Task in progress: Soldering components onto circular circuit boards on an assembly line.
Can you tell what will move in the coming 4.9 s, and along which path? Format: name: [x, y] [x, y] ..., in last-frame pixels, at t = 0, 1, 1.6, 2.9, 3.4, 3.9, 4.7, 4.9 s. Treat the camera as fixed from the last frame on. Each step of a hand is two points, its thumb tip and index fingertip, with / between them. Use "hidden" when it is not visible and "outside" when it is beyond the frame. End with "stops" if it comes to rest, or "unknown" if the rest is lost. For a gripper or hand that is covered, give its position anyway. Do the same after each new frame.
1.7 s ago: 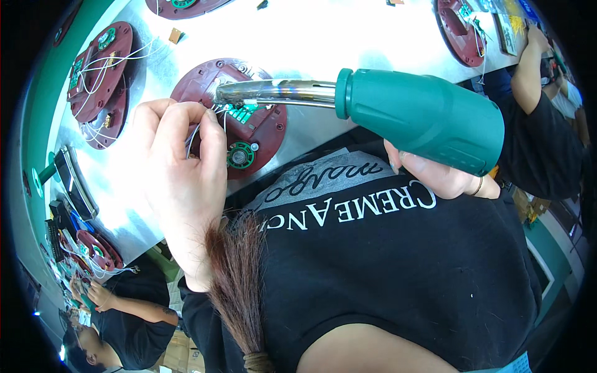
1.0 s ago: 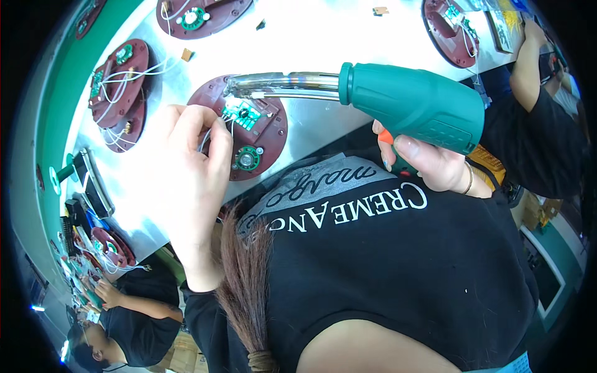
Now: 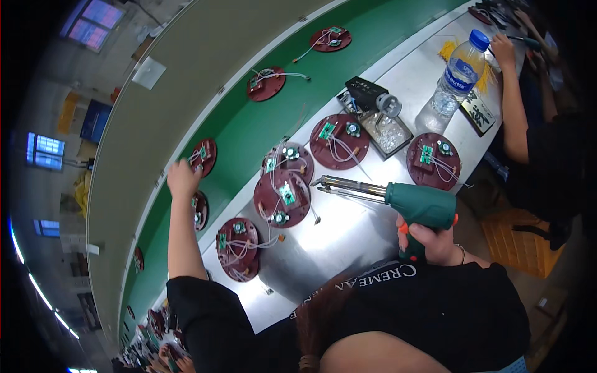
green soldering gun: [417, 205] [420, 191] [437, 190] [399, 248] [411, 234] [403, 220] [366, 227] [343, 232]
maroon disc with circuit board: [203, 157] [214, 140] [230, 119] [302, 313] [293, 318] [293, 318] [293, 318] hidden
maroon disc with circuit board: [237, 242] [237, 242] [237, 242] [237, 242] [237, 242] [233, 231] [299, 268] [302, 268]
left hand: [202, 170]/[189, 163] [209, 140]/[198, 144] [213, 107]/[211, 108] [286, 327]/[288, 325] [219, 232]/[200, 224] [225, 210]/[204, 206] [293, 272]/[276, 256] [295, 279]/[280, 271]
right hand: [409, 227]/[399, 212] [409, 214]/[397, 202] [430, 212]/[416, 185] [403, 259]/[381, 243] [408, 250]/[397, 232] [400, 237]/[386, 218] [367, 241]/[351, 225] [343, 242]/[329, 239]

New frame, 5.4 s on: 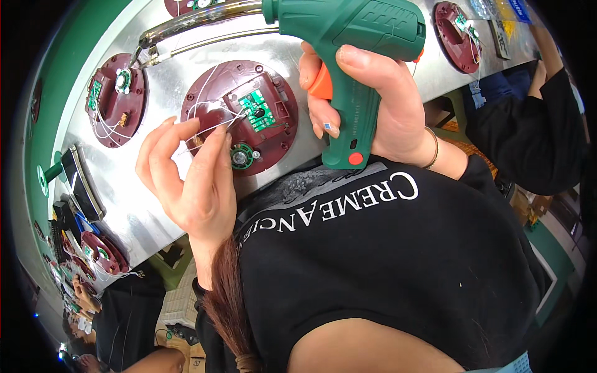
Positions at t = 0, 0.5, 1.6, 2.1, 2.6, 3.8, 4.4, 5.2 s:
green soldering gun: [350, 33] [361, 39] [434, 118] [434, 126] [437, 105] [444, 100] [437, 54] [326, 15]
maroon disc with circuit board: [239, 118] [270, 114] [274, 123] [274, 122] [272, 122] hidden [269, 124] [262, 125]
left hand: [224, 137]/[222, 128] [269, 111]/[250, 98] [252, 120]/[248, 121] stops
right hand: [349, 48]/[303, 60] [377, 56]/[307, 74] [415, 159]/[410, 147] [414, 160]/[407, 155] [423, 149]/[416, 137] [426, 147]/[421, 139] [450, 87]/[387, 57] [326, 16]/[287, 39]

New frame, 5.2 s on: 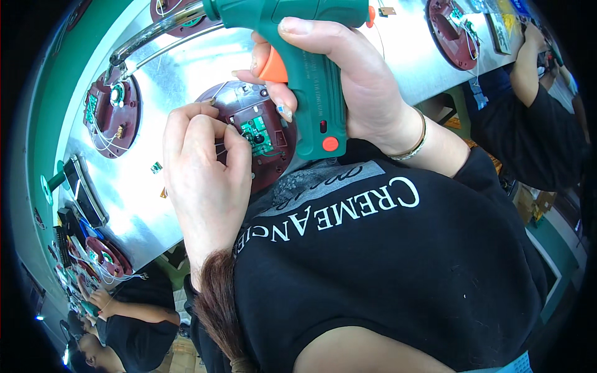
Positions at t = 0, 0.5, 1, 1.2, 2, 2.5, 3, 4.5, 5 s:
green soldering gun: [294, 23] [269, 17] [289, 12] [300, 13] [420, 134] [417, 139] [422, 138] [483, 101] [488, 75]
left hand: [227, 130]/[220, 133] [225, 132]/[218, 132] [211, 94]/[201, 82] [211, 88]/[205, 77] [227, 139]/[224, 139] [226, 140]/[222, 140] [227, 137]/[224, 140] [247, 149]/[237, 78] unknown
right hand: [292, 26]/[258, 52] [267, 26]/[237, 55] [282, 11]/[248, 39] [297, 5]/[263, 33] [395, 165]/[385, 152] [394, 171]/[384, 148] [398, 169]/[389, 161] [469, 121]/[460, 98] [471, 86]/[464, 59]

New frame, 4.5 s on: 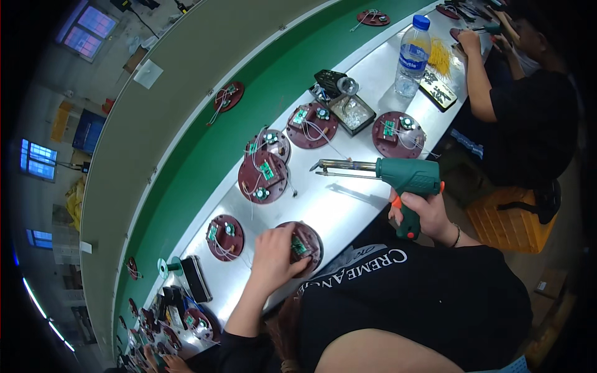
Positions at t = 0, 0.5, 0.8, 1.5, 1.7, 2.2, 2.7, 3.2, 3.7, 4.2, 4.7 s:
green soldering gun: [407, 177] [406, 157] [396, 161] [397, 159] [399, 145] [346, 171] [313, 203] [305, 202] [306, 198] [358, 206] [355, 209]
maroon disc with circuit board: [295, 249] [218, 155] [218, 155] [218, 155] [218, 155] [218, 155] hidden hidden hidden hidden hidden
maroon disc with circuit board: [229, 96] [229, 96] [238, 94] [247, 88] [236, 91] [292, 242] [289, 238] [289, 238] [292, 237] [292, 242] [291, 242]
left hand: [303, 257]/[290, 221] [215, 132]/[202, 117] [242, 93]/[234, 73] [252, 84]/[245, 76] [242, 87]/[235, 79] [298, 252]/[287, 224] [299, 254]/[276, 244] [290, 236]/[287, 230] [286, 236]/[285, 238] [282, 239]/[280, 243] [282, 240]/[280, 243]
right hand: [401, 197]/[392, 187] [395, 176]/[386, 163] [386, 179]/[378, 164] [388, 178]/[379, 160] [394, 162]/[378, 148] [352, 184]/[329, 191] [314, 210]/[306, 224] [311, 208]/[298, 223] [306, 214]/[303, 217] [360, 229]/[352, 222] [356, 229]/[355, 230]

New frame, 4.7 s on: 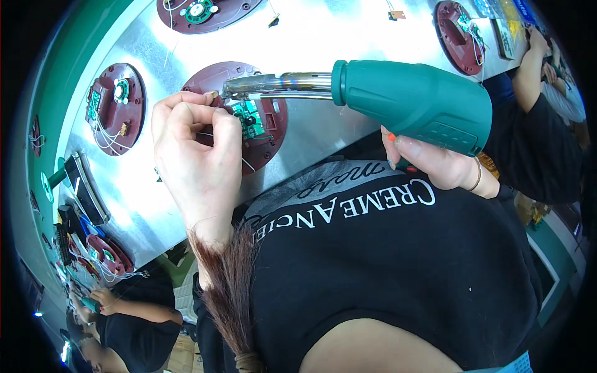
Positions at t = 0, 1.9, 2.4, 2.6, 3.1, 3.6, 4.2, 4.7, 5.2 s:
green soldering gun: [406, 103] [402, 105] [410, 81] [400, 66] [394, 65] [395, 64] [394, 62] [400, 62] [426, 85]
right hand: [399, 142]/[384, 136] [387, 154]/[379, 129] [398, 124]/[380, 106] [402, 97]/[363, 88] [399, 88]/[359, 86] [395, 87]/[365, 89] [400, 84]/[359, 81] [402, 81]/[369, 92] [421, 115]/[384, 89]

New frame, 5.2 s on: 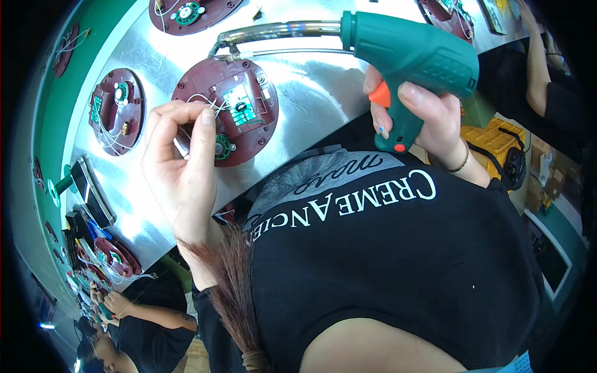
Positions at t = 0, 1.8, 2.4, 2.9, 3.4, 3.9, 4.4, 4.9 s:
green soldering gun: [409, 58] [394, 95] [410, 88] [421, 73] [430, 52] [420, 28] [463, 31] [403, 23]
maroon disc with circuit board: [225, 111] [227, 107] [229, 108] [222, 108] [132, 23] [105, 8] stops
maroon disc with circuit board: [65, 50] [65, 50] [65, 50] [65, 50] [65, 50] outside hidden [247, 116]
left hand: [207, 116]/[205, 114] [210, 105]/[206, 107] [211, 106]/[206, 106] [204, 113]/[192, 96] [142, 20]/outside unknown
right hand: [406, 88]/[367, 68] [383, 151]/[377, 127] [392, 135]/[385, 116] [408, 101]/[395, 98] [422, 72]/[406, 59] [414, 46]/[400, 34] [455, 49]/[430, 16] [413, 41]/[365, 29]

